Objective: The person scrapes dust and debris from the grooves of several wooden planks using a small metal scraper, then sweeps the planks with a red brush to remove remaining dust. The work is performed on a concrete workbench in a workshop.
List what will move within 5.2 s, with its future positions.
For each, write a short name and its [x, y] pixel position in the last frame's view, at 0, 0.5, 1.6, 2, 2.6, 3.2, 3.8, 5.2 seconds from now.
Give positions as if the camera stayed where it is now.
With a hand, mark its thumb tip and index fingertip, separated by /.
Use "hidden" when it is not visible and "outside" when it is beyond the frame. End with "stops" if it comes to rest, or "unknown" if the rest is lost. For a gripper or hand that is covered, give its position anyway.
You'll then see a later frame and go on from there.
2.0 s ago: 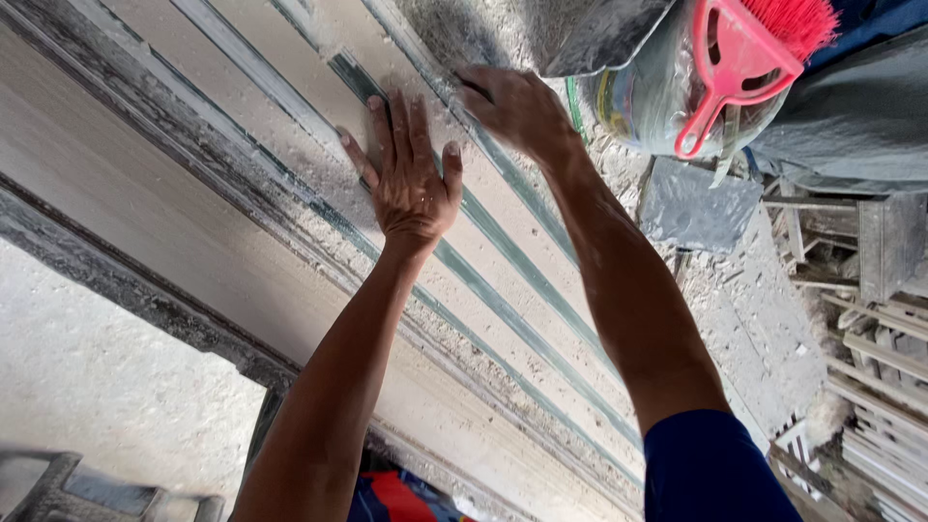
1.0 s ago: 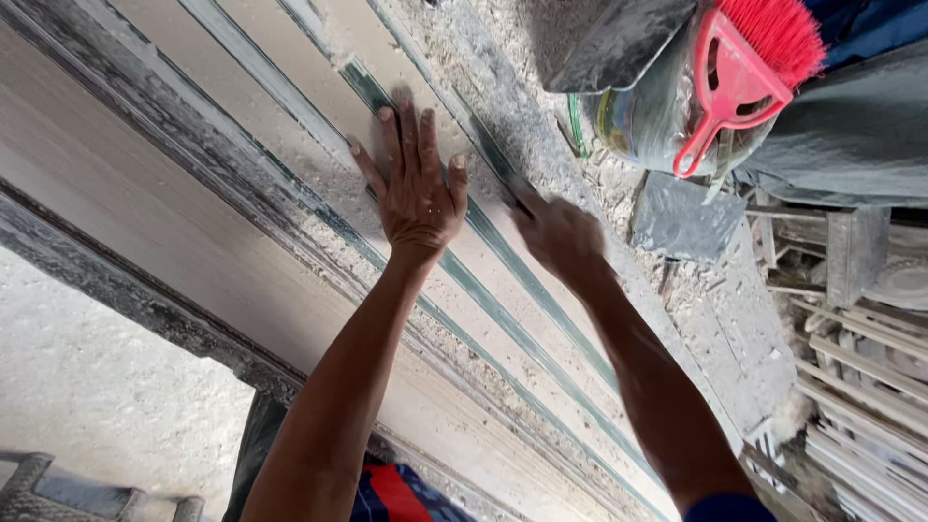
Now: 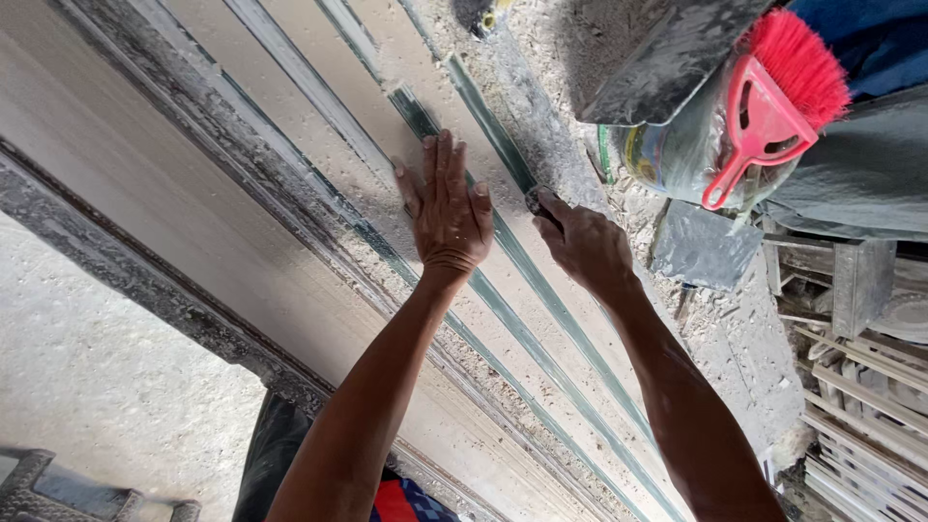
small metal scraper with red handle: [539, 203] [542, 193] [523, 157] [675, 425] [489, 503] outside [488, 400] [387, 201]
putty knife with yellow and black handle: [493, 12] [493, 12] [493, 12] [493, 12] [493, 12] outside stops
left hand: [478, 182]/[457, 137] [478, 182]/[457, 138] [472, 177]/[448, 136] [461, 173]/[436, 129] [443, 125]/[421, 108] [571, 21]/outside [276, 283]/[256, 298] [218, 131]/outside
right hand: [533, 211]/[529, 183] [536, 193]/[534, 167] [516, 142]/[520, 176] [677, 427]/[671, 430] [482, 513]/[495, 498] outside [481, 423]/[497, 394] [387, 224]/[387, 193]

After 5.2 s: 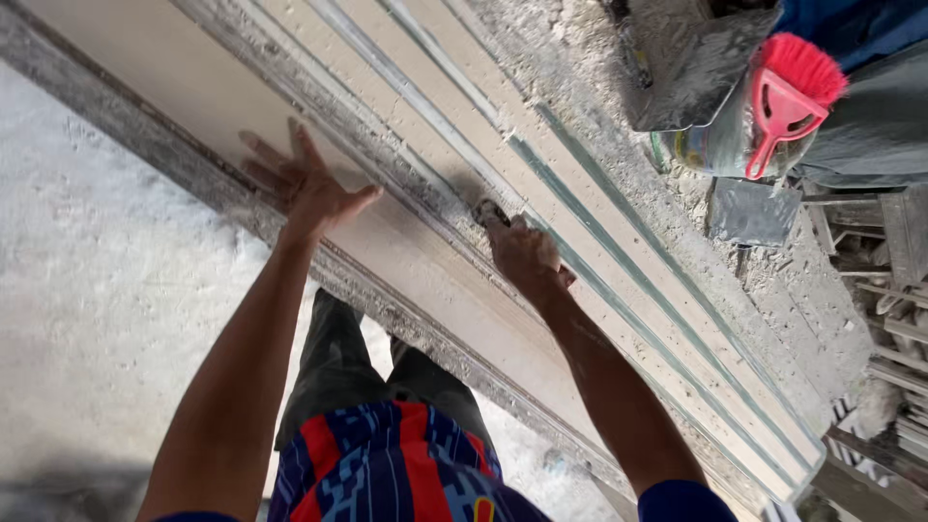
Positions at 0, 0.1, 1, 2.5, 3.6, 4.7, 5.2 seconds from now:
small metal scraper with red handle: [490, 216] [507, 227] [453, 166] [422, 145] [382, 100] [325, 40] [470, 180]
left hand: [382, 184]/[277, 116] [384, 195]/[288, 122] [391, 194]/[305, 128] [395, 198]/[313, 124] [405, 202]/[329, 132] [407, 204]/[336, 133] [404, 196]/[329, 130]
right hand: [493, 233]/[489, 210] [511, 249]/[510, 220] [454, 186]/[449, 157] [422, 167]/[414, 127] [378, 119]/[370, 81] [322, 59]/[306, 13] [468, 198]/[465, 161]

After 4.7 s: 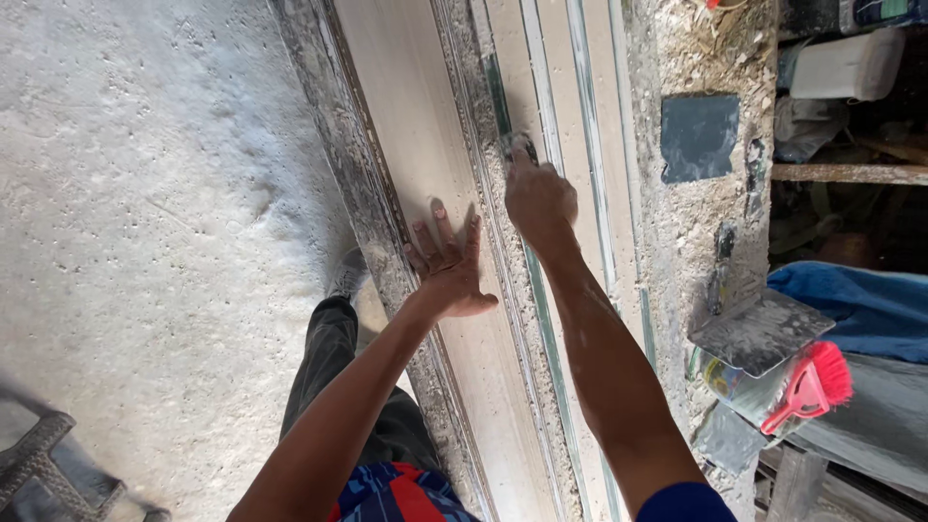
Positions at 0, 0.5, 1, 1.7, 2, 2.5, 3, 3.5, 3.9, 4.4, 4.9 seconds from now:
small metal scraper with red handle: [519, 151] [550, 307] [582, 381] [585, 392] [571, 303] [570, 339] [567, 302] [558, 262] [580, 335] [573, 282] [553, 192]
left hand: [497, 304]/[471, 214] [496, 294]/[468, 208] [486, 234]/[439, 189] [477, 231]/[430, 182] [477, 229]/[429, 180] [474, 227]/[429, 180] [476, 225]/[426, 179] [481, 230]/[432, 181] [480, 234]/[433, 189] [487, 237]/[438, 191] [489, 238]/[445, 190]
right hand: [508, 162]/[517, 123] [542, 321]/[553, 289] [579, 404]/[589, 386] [575, 407]/[583, 379] [564, 319]/[569, 293] [565, 363]/[570, 340] [560, 316]/[566, 293] [549, 278]/[553, 263] [569, 344]/[577, 317] [562, 293]/[568, 263] [549, 212]/[558, 179]

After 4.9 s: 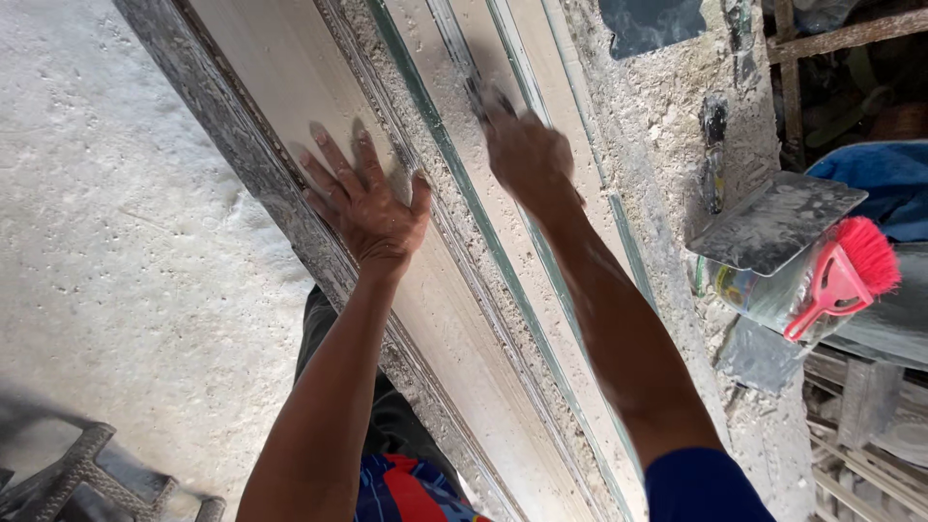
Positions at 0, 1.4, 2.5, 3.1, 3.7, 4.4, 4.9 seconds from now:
small metal scraper with red handle: [489, 103] [514, 164] [586, 247] [584, 241] [574, 218] [571, 199] [547, 132]
left hand: [420, 170]/[356, 124] [423, 174]/[364, 129] [403, 170]/[339, 126] [402, 173]/[337, 129] [406, 176]/[342, 133] [413, 183]/[349, 139] [414, 178]/[344, 132]
right hand: [489, 129]/[491, 86] [513, 184]/[515, 149] [578, 263]/[579, 235] [577, 257]/[579, 229] [562, 235]/[562, 199] [562, 211]/[561, 186] [540, 141]/[543, 111]

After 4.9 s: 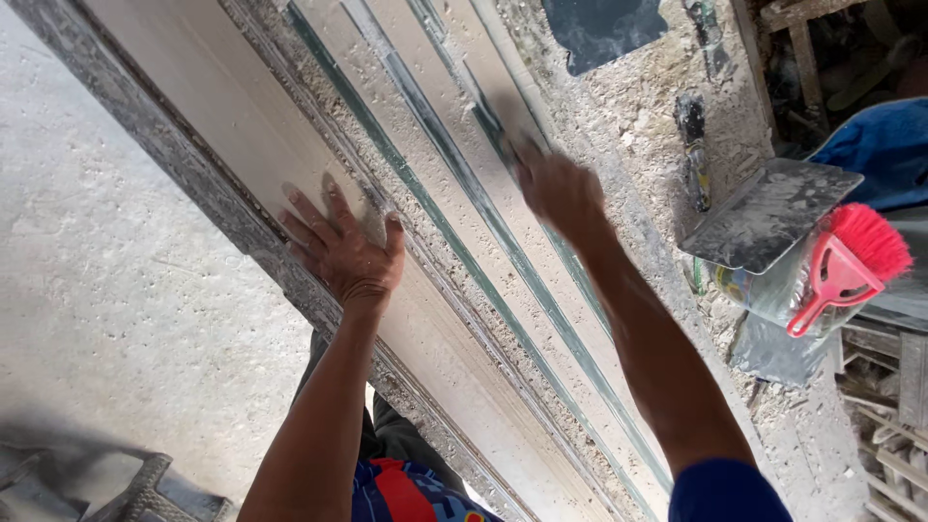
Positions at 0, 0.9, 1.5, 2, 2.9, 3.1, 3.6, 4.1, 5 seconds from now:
small metal scraper with red handle: [521, 152] [532, 201] [495, 152] [500, 152] [498, 142] [425, 26] [432, 25] [452, 37] [436, 15]
left hand: [396, 213]/[326, 179] [319, 95]/[254, 7] [319, 45]/outside [321, 52]/outside [328, 51]/outside [328, 55]/outside [336, 53]/outside [340, 48]/outside [342, 51]/outside
right hand: [513, 162]/[515, 132] [521, 200]/[527, 170] [483, 158]/[491, 133] [490, 168]/[495, 144] [490, 155]/[492, 134] [420, 38]/[425, 16] [424, 36]/[431, 13] [443, 49]/[442, 30] [428, 29]/[428, 9]

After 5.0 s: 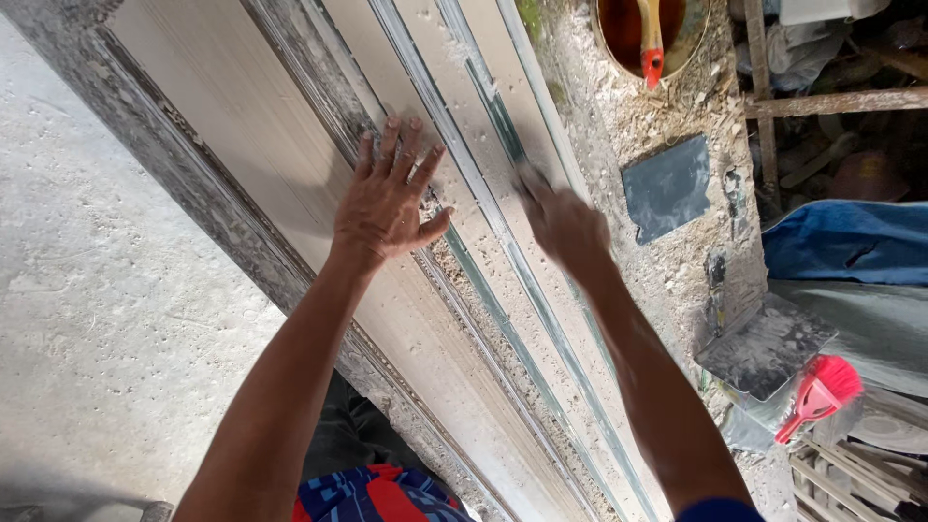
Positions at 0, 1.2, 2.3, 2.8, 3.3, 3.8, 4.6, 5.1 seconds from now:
small metal scraper with red handle: [528, 180] [514, 162] [606, 290] [637, 377] [588, 241] [600, 277] [608, 313] [620, 326]
left hand: [450, 212]/[437, 141] [442, 201]/[423, 124] [536, 212]/[510, 151] [532, 211]/[512, 152] [535, 212]/[515, 155] [535, 212]/[523, 157] stops
right hand: [522, 194]/[517, 169] [506, 170]/[514, 145] [605, 298]/[600, 281] [632, 387]/[630, 366] [591, 250]/[580, 228] [603, 285]/[590, 267] [604, 324]/[610, 299] [615, 333]/[610, 308]

